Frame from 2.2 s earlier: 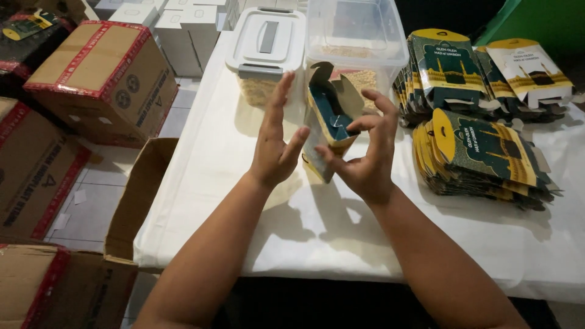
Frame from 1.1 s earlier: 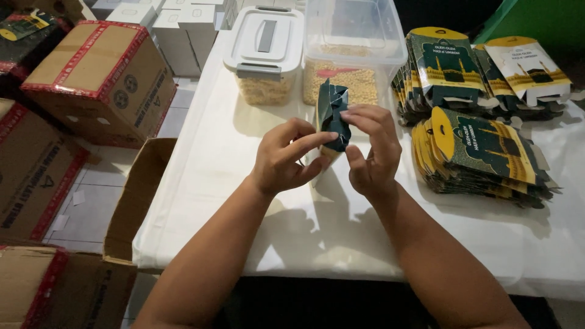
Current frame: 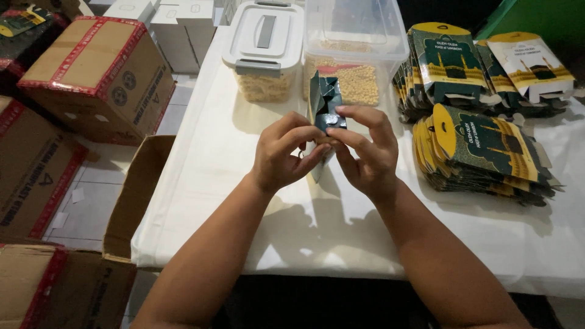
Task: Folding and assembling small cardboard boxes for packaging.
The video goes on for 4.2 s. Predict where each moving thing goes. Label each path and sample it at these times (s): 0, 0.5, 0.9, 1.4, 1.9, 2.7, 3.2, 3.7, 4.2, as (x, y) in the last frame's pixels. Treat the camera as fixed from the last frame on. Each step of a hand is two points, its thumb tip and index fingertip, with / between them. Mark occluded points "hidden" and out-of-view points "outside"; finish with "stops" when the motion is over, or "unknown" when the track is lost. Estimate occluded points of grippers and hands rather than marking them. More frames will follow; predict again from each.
green and yellow cardboard gift box: (324, 119) (324, 117) (323, 109) (340, 124) (341, 122) (332, 120) (318, 120) (314, 124) (309, 114)
left hand: (327, 144)/(326, 136) (324, 141)/(318, 131) (311, 125)/(297, 95) (321, 131)/(324, 110) (330, 138)/(315, 128) (320, 135)/(327, 116) (314, 133)/(319, 124) (320, 142)/(320, 128) (315, 123)/(312, 115)
right hand: (330, 138)/(326, 132) (326, 139)/(326, 128) (347, 154)/(350, 112) (322, 134)/(338, 125) (334, 124)/(344, 125) (334, 123)/(337, 108) (334, 130)/(332, 114) (325, 131)/(323, 116) (324, 131)/(329, 110)

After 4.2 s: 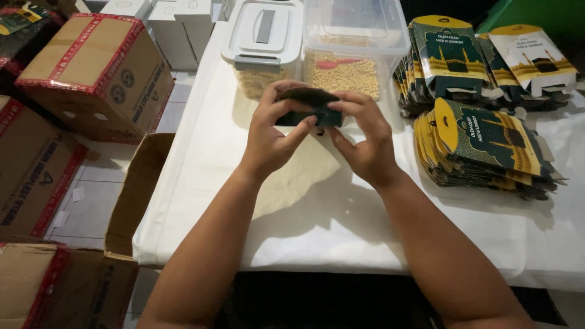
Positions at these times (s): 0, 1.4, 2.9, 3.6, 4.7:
green and yellow cardboard gift box: (309, 110) (320, 113) (333, 123) (337, 106) (327, 129)
left hand: (316, 118)/(313, 111) (338, 164)/(309, 85) (342, 151)/(320, 122) (344, 159)/(339, 98) (323, 156)/(313, 115)
right hand: (325, 127)/(329, 105) (338, 156)/(336, 114) (337, 124)/(362, 83) (327, 127)/(365, 80) (324, 147)/(341, 111)

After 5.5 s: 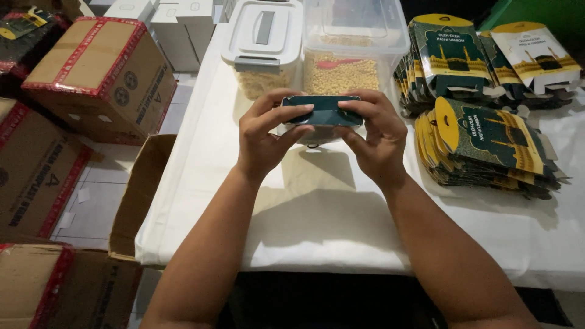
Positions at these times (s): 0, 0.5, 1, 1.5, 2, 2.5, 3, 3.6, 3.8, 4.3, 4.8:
green and yellow cardboard gift box: (321, 117) (315, 71) (316, 119) (314, 109) (322, 119) (322, 124) (320, 121) (317, 117) (316, 118) (317, 118) (317, 125)
left hand: (315, 125)/(311, 106) (266, 87)/(258, 68) (307, 112)/(280, 71) (320, 133)/(284, 72) (321, 142)/(314, 82) (309, 120)/(291, 69) (303, 115)/(291, 73) (312, 121)/(308, 112) (308, 115)/(305, 108) (303, 114)/(288, 76) (315, 126)/(310, 124)
right hand: (336, 126)/(342, 103) (335, 117)/(364, 81) (346, 106)/(350, 92) (363, 101)/(363, 98) (348, 125)/(340, 103) (355, 107)/(363, 110) (326, 128)/(340, 115) (331, 120)/(333, 108) (339, 115)/(348, 97) (337, 115)/(350, 87) (309, 132)/(316, 104)

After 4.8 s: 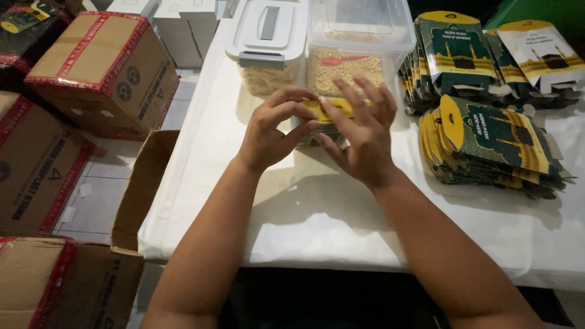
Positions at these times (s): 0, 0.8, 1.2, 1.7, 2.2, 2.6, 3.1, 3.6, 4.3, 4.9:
green and yellow cardboard gift box: (322, 121) (324, 115) (324, 120) (323, 114) (189, 112) (125, 143) hidden hidden hidden hidden
green and yellow cardboard gift box: (497, 133) (497, 133) (497, 133) (497, 133) (497, 133) (497, 133) (497, 133) (497, 129) (534, 103) (314, 90)
left hand: (320, 121)/(314, 119) (292, 101)/(311, 94) (292, 97)/(305, 83) (309, 121)/(269, 69) (179, 145)/(143, 111) (117, 153)/(115, 152) (248, 93)/(245, 78) (326, 130)/(324, 119) (324, 128)/(325, 119) (289, 96)/(294, 84)
right hand: (313, 127)/(321, 99) (353, 109)/(352, 87) (359, 101)/(356, 77) (338, 119)/(339, 103) (318, 158)/(313, 141) (318, 158)/(312, 141) (318, 156)/(315, 138) (463, 126)/(479, 108) (580, 122)/outside (369, 75)/(365, 41)

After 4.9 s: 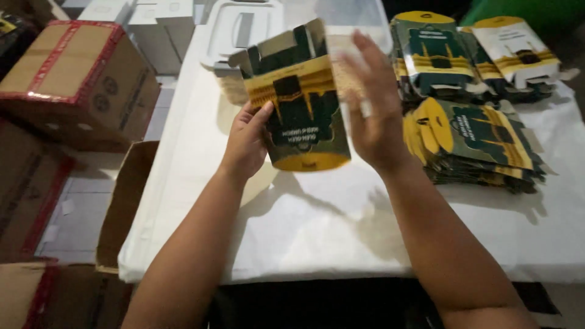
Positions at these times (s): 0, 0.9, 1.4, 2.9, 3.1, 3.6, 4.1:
green and yellow cardboard gift box: (294, 101) (306, 102) (311, 121) (305, 117) (303, 115) (305, 111) (317, 108)
left hand: (270, 106)/(274, 94) (319, 147)/(283, 84) (299, 134)/(301, 112) (306, 148)/(301, 132) (306, 140)/(303, 139) (304, 150)/(301, 115) (295, 131)/(280, 97)
right hand: (347, 86)/(341, 53) (323, 130)/(377, 72) (323, 125)/(313, 105) (315, 139)/(314, 131) (311, 139)/(306, 134) (304, 156)/(317, 127) (334, 122)/(346, 97)

